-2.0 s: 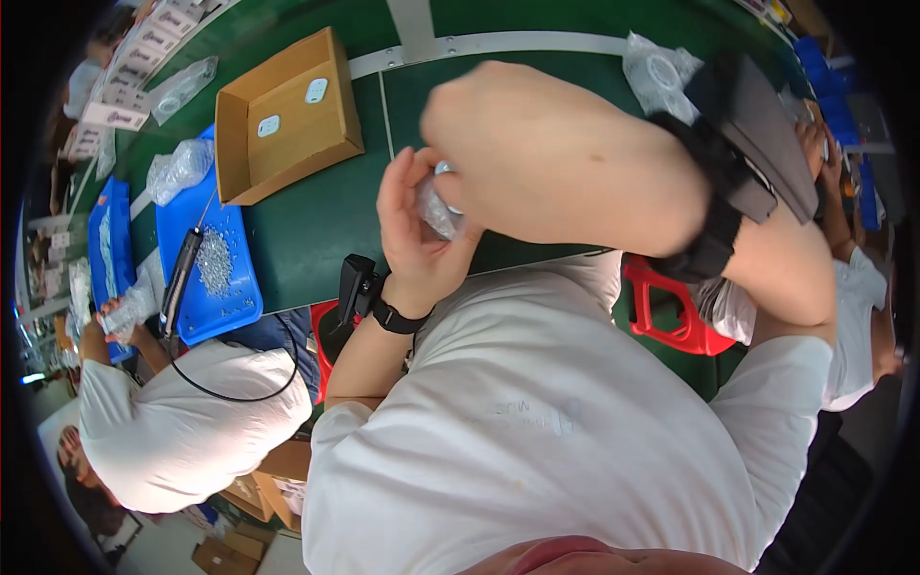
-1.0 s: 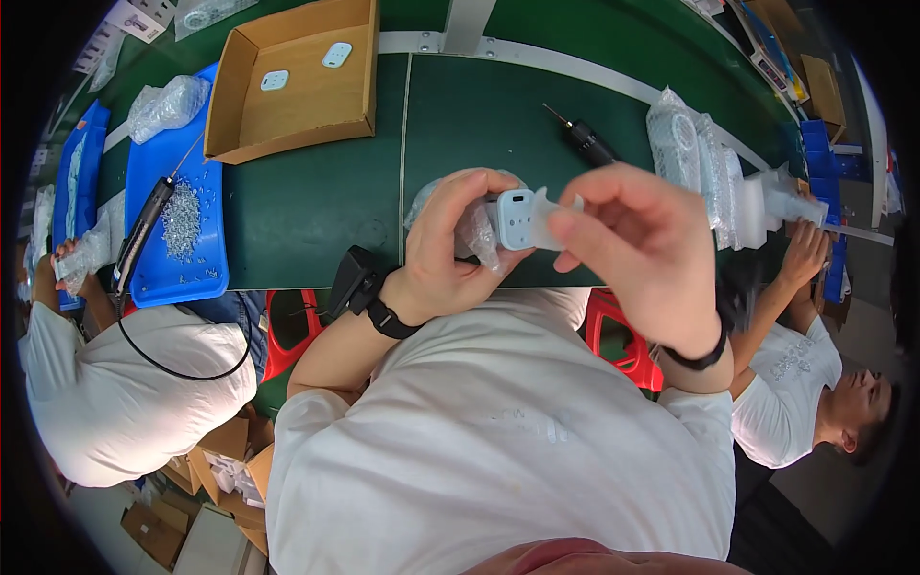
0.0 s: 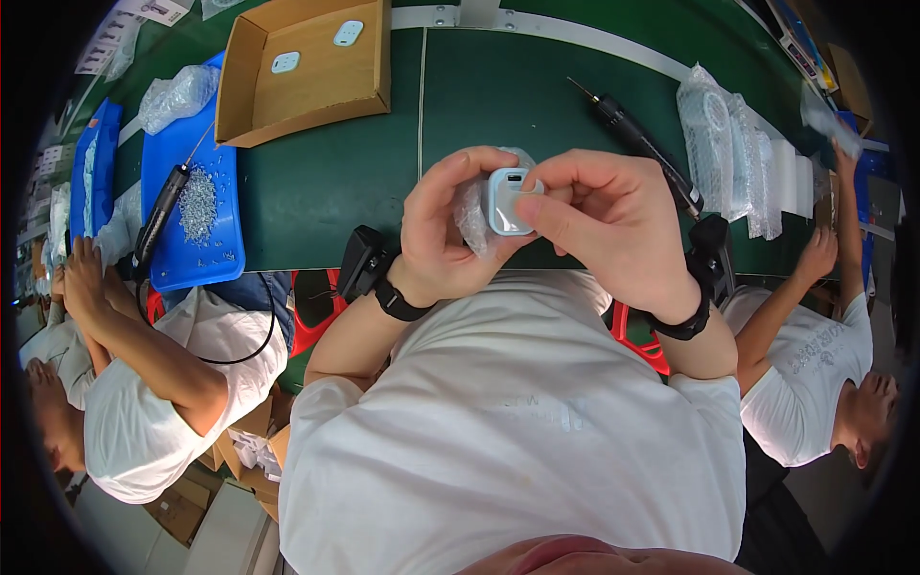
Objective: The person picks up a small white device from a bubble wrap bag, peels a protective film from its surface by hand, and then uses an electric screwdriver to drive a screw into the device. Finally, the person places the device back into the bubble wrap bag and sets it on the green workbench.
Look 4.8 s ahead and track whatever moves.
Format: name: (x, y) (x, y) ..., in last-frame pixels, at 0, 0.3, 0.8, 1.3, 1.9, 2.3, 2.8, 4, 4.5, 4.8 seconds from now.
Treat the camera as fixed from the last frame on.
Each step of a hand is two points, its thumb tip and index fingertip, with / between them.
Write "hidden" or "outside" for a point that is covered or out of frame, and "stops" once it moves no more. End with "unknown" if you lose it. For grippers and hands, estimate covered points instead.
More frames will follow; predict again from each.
bubble-wrapped handheld fan: (490, 203) (493, 202) (493, 200) (493, 199) (490, 201) (490, 194) (488, 200) (498, 206) (509, 216) (509, 215)
right hand: (518, 208)/(517, 198) (518, 209)/(517, 198) (518, 212)/(518, 201) (528, 210)/(529, 199) (516, 212)/(524, 203) (522, 211)/(530, 202) (540, 218)/(547, 177) (529, 185)/(511, 174) (521, 177)/(500, 177) (529, 176)/(514, 180)

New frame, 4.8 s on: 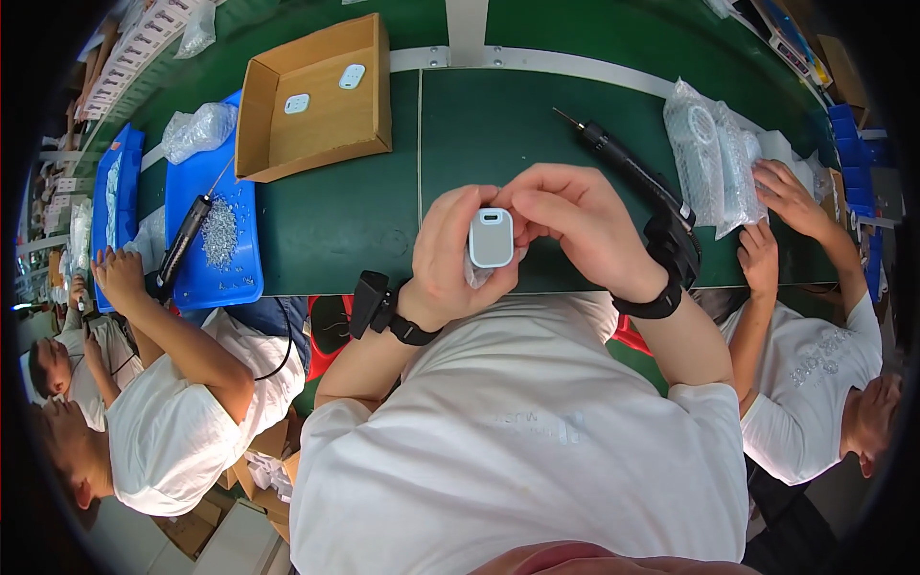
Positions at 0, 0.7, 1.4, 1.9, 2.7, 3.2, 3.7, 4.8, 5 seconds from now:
bubble-wrapped handheld fan: (489, 240) (522, 236) (747, 131) outside outside outside outside hidden hidden
bubble-wrapped handheld fan: hidden hidden (251, 41) (251, 41) (251, 41) (251, 41) (330, 25) (156, 21) (148, 32)
small grey protective film: (492, 241) (424, 172) hidden hidden hidden hidden hidden hidden hidden
left hand: (504, 243)/(478, 181) (480, 188)/(454, 129) (656, 102)/(671, 59) (570, 239)/(590, 214) (436, 253)/(445, 232) (429, 223)/(430, 199) (306, 49)/(307, 31) (145, 28)/(147, 13) (134, 42)/(137, 21)
right hand: (513, 203)/(500, 208) (526, 213)/(541, 146) (697, 105)/(656, 81) outside outside (565, 0)/outside (583, 16)/outside (620, 31)/(632, 17) (622, 33)/(631, 17)

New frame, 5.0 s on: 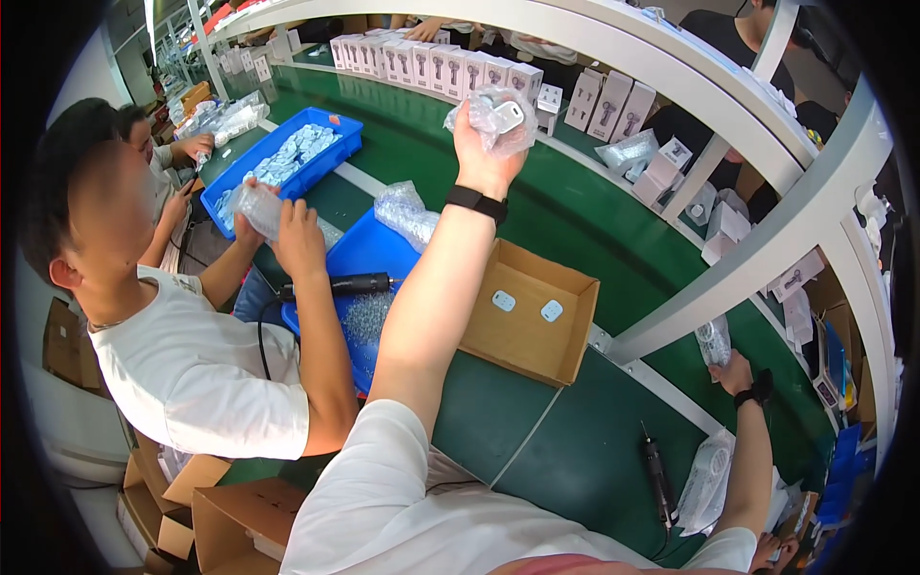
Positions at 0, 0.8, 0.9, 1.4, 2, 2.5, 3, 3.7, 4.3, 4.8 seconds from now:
bubble-wrapped handheld fan: (713, 341) (724, 351) (722, 350) (729, 352) (733, 351) (760, 355) (681, 499) (598, 471) (736, 499) (750, 524)
bubble-wrapped handheld fan: (496, 121) (522, 172) (518, 177) (550, 197) stops
bubble-wrapped handheld fan: (256, 208) (256, 208) (256, 208) (451, 155) (455, 165) (501, 200) stops
left hand: (469, 97)/(488, 85) (529, 165)/(523, 168) (525, 164)/(515, 169) (489, 181)/(464, 166) (477, 179)/(454, 164) (529, 141)/(521, 130) (642, 477)/(674, 420) (584, 468)/(598, 412) (719, 516)/(734, 482) (583, 217)/(574, 213)
right hand: (713, 370)/(726, 359) (721, 385)/(735, 372) (721, 384)/(734, 371) (729, 391)/(742, 376) (734, 391)/(747, 378) (753, 371)/(769, 359) (638, 470)/(663, 441) (576, 462)/(602, 429) (660, 500)/(706, 483) (758, 529)/(758, 519)

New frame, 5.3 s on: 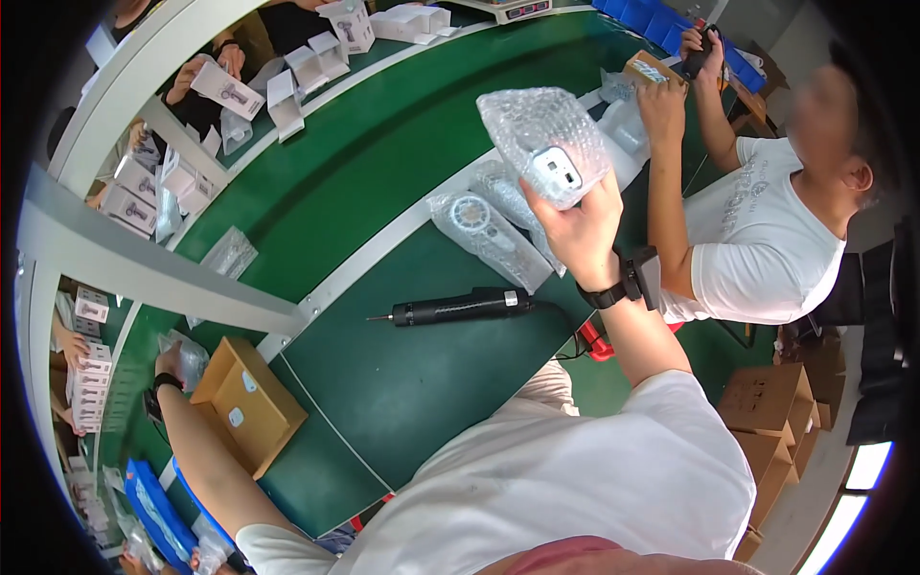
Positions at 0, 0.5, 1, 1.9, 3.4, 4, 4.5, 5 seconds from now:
bubble-wrapped handheld fan: (545, 144) (618, 146) (569, 172) (546, 227) stops
bubble-wrapped handheld fan: (184, 359) (171, 357) (144, 436) (356, 429) (351, 451) (356, 475) (353, 446) (374, 441)
left hand: (177, 337)/(175, 352) (159, 337)/(174, 338) (123, 433)/(107, 402) (387, 440)/(319, 435) (346, 466)/(326, 451) (335, 475)/(311, 463) unknown
right hand: (525, 185)/(552, 148) (599, 167)/(615, 154) (601, 184)/(577, 181) (542, 321)/(524, 295) (377, 457)/(333, 436) (384, 455)/(345, 434) (369, 452)/(330, 425) (390, 451)/(357, 425)

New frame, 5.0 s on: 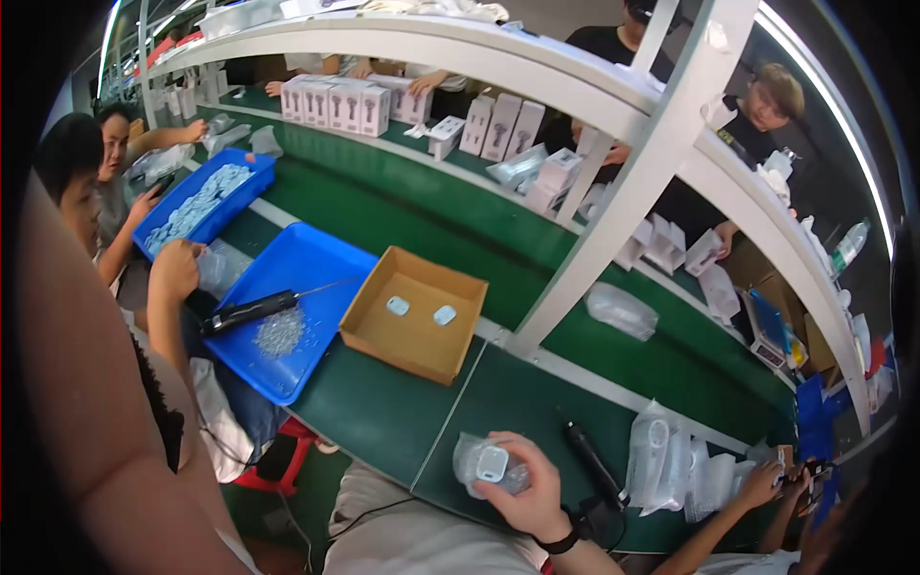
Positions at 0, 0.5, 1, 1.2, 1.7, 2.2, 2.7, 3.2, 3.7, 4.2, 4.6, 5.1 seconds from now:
bubble-wrapped handheld fan: (489, 464) (495, 458) (501, 441) (507, 434) (504, 434) (511, 436) (492, 455) (516, 463) (504, 453) (516, 456) (516, 463) (523, 465)
left hand: (160, 245)/(155, 249) (458, 465)/(459, 400) (499, 470)/(507, 406) (501, 464)/(507, 400) (489, 460)/(497, 406) (492, 450)/(503, 425) (489, 454)/(505, 417) (509, 482)/(510, 434) (508, 460)/(514, 422) (522, 465)/(530, 426) (525, 473)/(532, 432) (529, 472)/(538, 432)
right hand: (474, 480)/(492, 443) (484, 474)/(505, 440) (486, 453)/(505, 419) (493, 448)/(512, 411) (497, 452)/(514, 412) (497, 452)/(516, 416) (509, 469)/(517, 444) (506, 467)/(528, 435) (503, 466)/(529, 433) (524, 463)/(538, 436) (533, 468)/(540, 448) (537, 472)/(542, 465)

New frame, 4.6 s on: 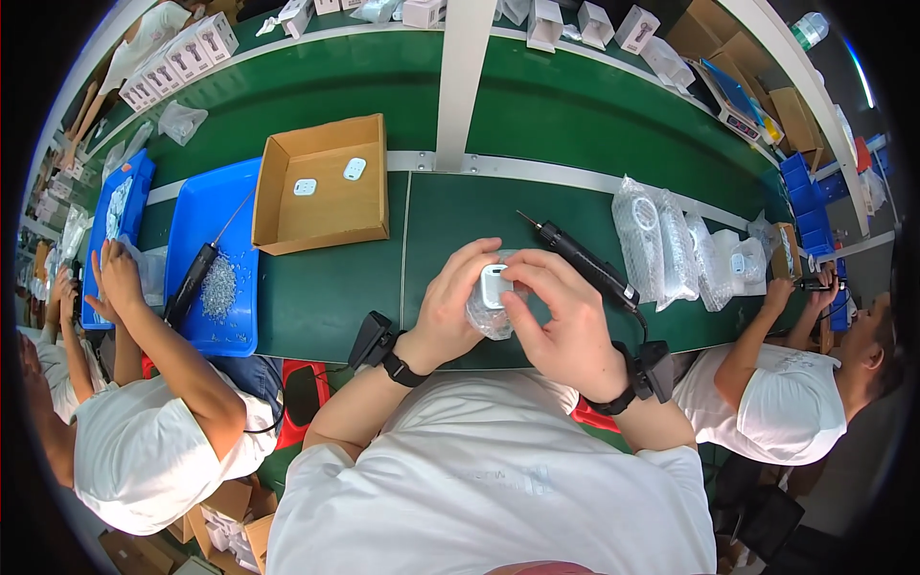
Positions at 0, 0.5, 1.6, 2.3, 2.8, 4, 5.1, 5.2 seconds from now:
bubble-wrapped handheld fan: (492, 298) (500, 297) (460, 305) (447, 313) (461, 291) (487, 291) (473, 298) (475, 296)
left hand: (511, 302)/(496, 255) (515, 299)/(504, 252) (476, 313)/(451, 263) (460, 320)/(449, 274) (487, 295)/(464, 245) (500, 277)/(482, 236) (502, 295)/(472, 250) (504, 295)/(474, 249)
right hand: (509, 299)/(508, 274) (515, 304)/(517, 293) (296, 123)/(308, 108) (309, 95)/(315, 62) (464, 270)/(456, 249) (498, 272)/(503, 266) (488, 286)/(469, 264) (489, 286)/(468, 260)

